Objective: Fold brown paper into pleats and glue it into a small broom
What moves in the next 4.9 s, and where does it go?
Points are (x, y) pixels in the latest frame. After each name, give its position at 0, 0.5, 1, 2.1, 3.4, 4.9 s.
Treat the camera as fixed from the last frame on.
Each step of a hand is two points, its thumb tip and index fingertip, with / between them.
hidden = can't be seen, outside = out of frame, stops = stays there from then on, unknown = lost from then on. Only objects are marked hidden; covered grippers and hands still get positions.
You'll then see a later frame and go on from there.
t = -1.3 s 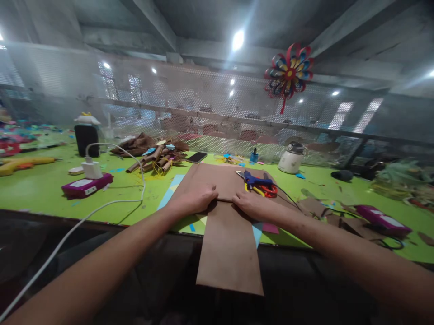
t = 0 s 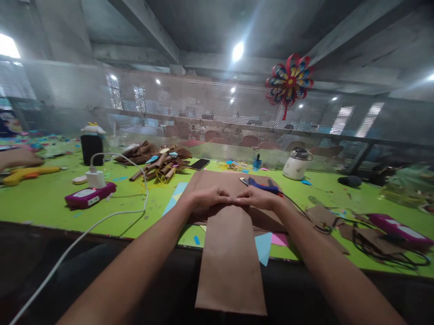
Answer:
brown paper strip with pleated end: (231, 253) (238, 254) (239, 246) (226, 233) (229, 241) (238, 243)
left hand: (236, 200)/(231, 207) (240, 203)/(234, 210) (232, 201)/(222, 206) (237, 195)/(240, 200) (229, 205)/(227, 205) (227, 196)/(223, 203)
right hand: (233, 201)/(242, 208) (240, 202)/(249, 209) (243, 199)/(254, 204) (243, 198)/(237, 195) (231, 204)/(231, 206) (241, 201)/(240, 204)

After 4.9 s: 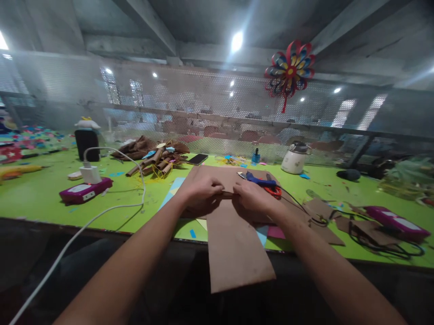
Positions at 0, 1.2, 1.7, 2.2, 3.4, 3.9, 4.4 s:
brown paper strip with pleated end: (235, 237) (244, 235) (239, 240) (239, 238) (238, 225) (207, 213) (220, 239)
right hand: (238, 197)/(238, 199) (242, 186)/(235, 180) (232, 188)/(240, 195) (233, 187)/(235, 193) (245, 182)/(236, 173) (237, 188)/(233, 188) (226, 199)/(226, 203)

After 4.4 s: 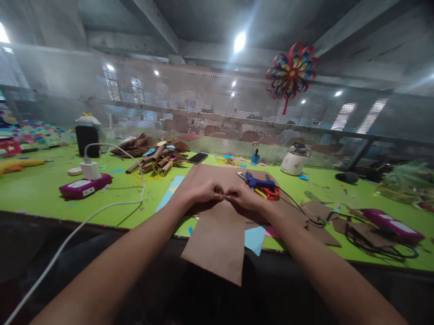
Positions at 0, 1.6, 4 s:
left hand: (226, 199)/(225, 199) (212, 199)/(216, 201) (224, 185)/(219, 194)
right hand: (225, 198)/(225, 201) (239, 202)/(236, 204) (230, 191)/(230, 195)

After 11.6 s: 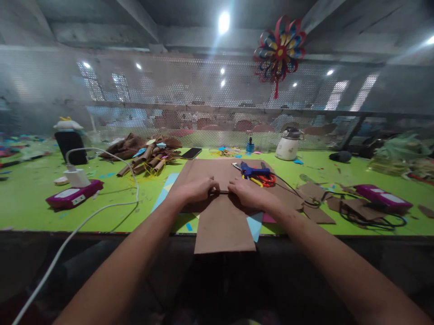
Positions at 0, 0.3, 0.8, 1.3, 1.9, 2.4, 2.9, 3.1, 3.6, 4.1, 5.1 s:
brown paper strip with pleated end: (223, 220) (228, 221) (232, 217) (229, 221) (227, 221) (230, 221) (219, 220) (221, 223) (220, 224) (215, 217) (212, 221)
left hand: (213, 196)/(218, 196) (218, 179)/(213, 188) (222, 182)/(222, 190) (225, 185)/(225, 192) (226, 186)/(220, 193) (226, 187)/(218, 196) (225, 188)/(224, 195) (225, 190)/(222, 197) unknown
right hand: (233, 194)/(232, 196) (232, 188)/(230, 191) (230, 180)/(228, 185) (224, 184)/(228, 189) (226, 182)/(234, 188) (227, 183)/(232, 190) (227, 186)/(241, 197) (226, 190)/(232, 198) (225, 189)/(233, 198) (231, 186)/(234, 191) (230, 189)/(228, 186)

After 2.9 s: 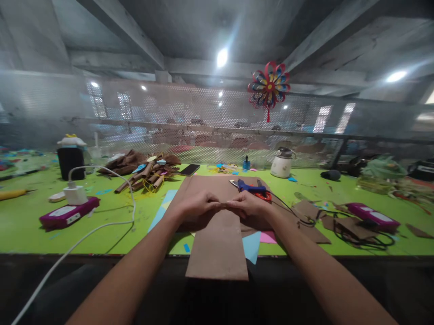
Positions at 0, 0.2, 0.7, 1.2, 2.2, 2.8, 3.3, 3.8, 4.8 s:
right hand: (227, 205)/(241, 216) (226, 209)/(232, 217) (225, 208)/(233, 217) (231, 204)/(234, 210) (230, 208)/(228, 205) (225, 209)/(227, 213) (224, 210)/(224, 214) (233, 212)/(231, 214) (231, 213)/(231, 214)

